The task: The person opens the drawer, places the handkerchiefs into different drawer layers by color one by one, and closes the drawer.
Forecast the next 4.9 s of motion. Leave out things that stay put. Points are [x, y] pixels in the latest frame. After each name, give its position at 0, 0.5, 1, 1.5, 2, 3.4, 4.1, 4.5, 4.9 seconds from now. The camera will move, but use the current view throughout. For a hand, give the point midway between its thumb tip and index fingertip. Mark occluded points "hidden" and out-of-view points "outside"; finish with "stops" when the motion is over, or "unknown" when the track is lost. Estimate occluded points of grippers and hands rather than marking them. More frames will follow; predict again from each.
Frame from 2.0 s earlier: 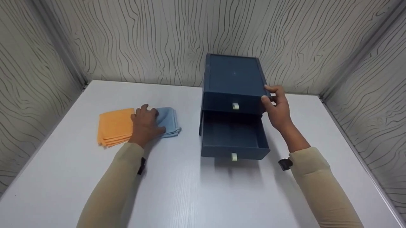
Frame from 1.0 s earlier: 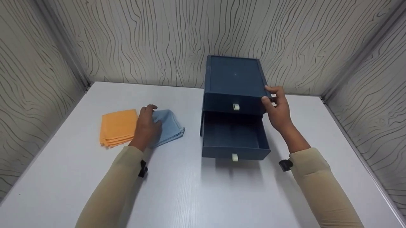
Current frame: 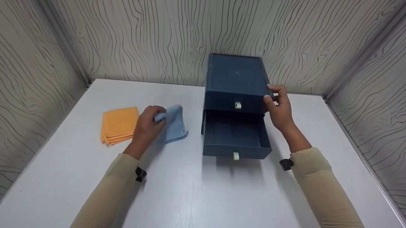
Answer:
folded light blue handkerchief: [171, 125] [170, 121] [171, 118] [176, 113] [188, 108] [228, 116] [229, 124] [229, 127] [226, 133]
left hand: [170, 121] [170, 117] [168, 112] [173, 111] [185, 111] [233, 131] [238, 138] [238, 135] [234, 140]

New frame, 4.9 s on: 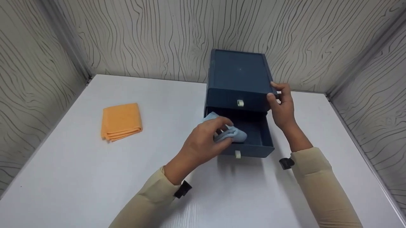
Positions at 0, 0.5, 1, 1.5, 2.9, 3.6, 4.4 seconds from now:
folded light blue handkerchief: [228, 131] [229, 128] [231, 131] [232, 128] [234, 122] [238, 125] [230, 124]
left hand: [236, 138] [236, 141] [233, 141] [233, 136] [241, 133] [243, 133] [247, 139]

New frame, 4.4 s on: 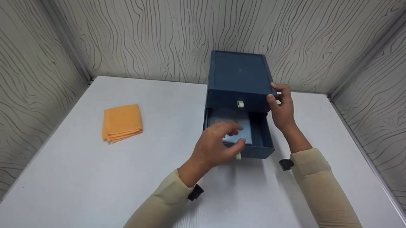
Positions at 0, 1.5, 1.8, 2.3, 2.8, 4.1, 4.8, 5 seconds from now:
dark blue drawer with white pull: [239, 135] [240, 135] [239, 135] [240, 133] [239, 131] [237, 124] [236, 122] [236, 120]
left hand: [247, 141] [245, 164] [245, 162] [245, 159] [244, 154] [243, 140] [242, 133] [242, 131]

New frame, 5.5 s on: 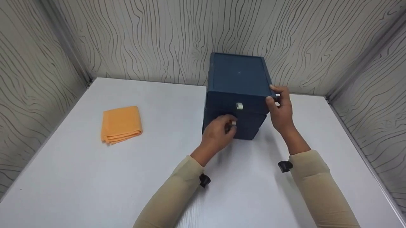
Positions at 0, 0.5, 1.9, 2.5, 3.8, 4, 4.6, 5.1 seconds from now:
dark blue drawer with white pull: [239, 134] [239, 134] [233, 133] [234, 133] [231, 137] [231, 139] [232, 144] [233, 146]
left hand: [240, 129] [237, 134] [235, 142] [235, 141] [235, 152] [236, 155] [237, 163] [238, 167]

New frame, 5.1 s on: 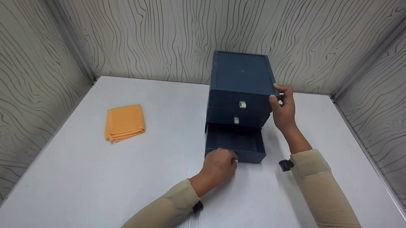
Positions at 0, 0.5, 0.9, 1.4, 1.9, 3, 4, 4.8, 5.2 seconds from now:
left hand: [240, 165] [241, 167] [240, 170] [241, 171] [243, 176] [249, 162] [216, 138] [174, 123] [159, 122]

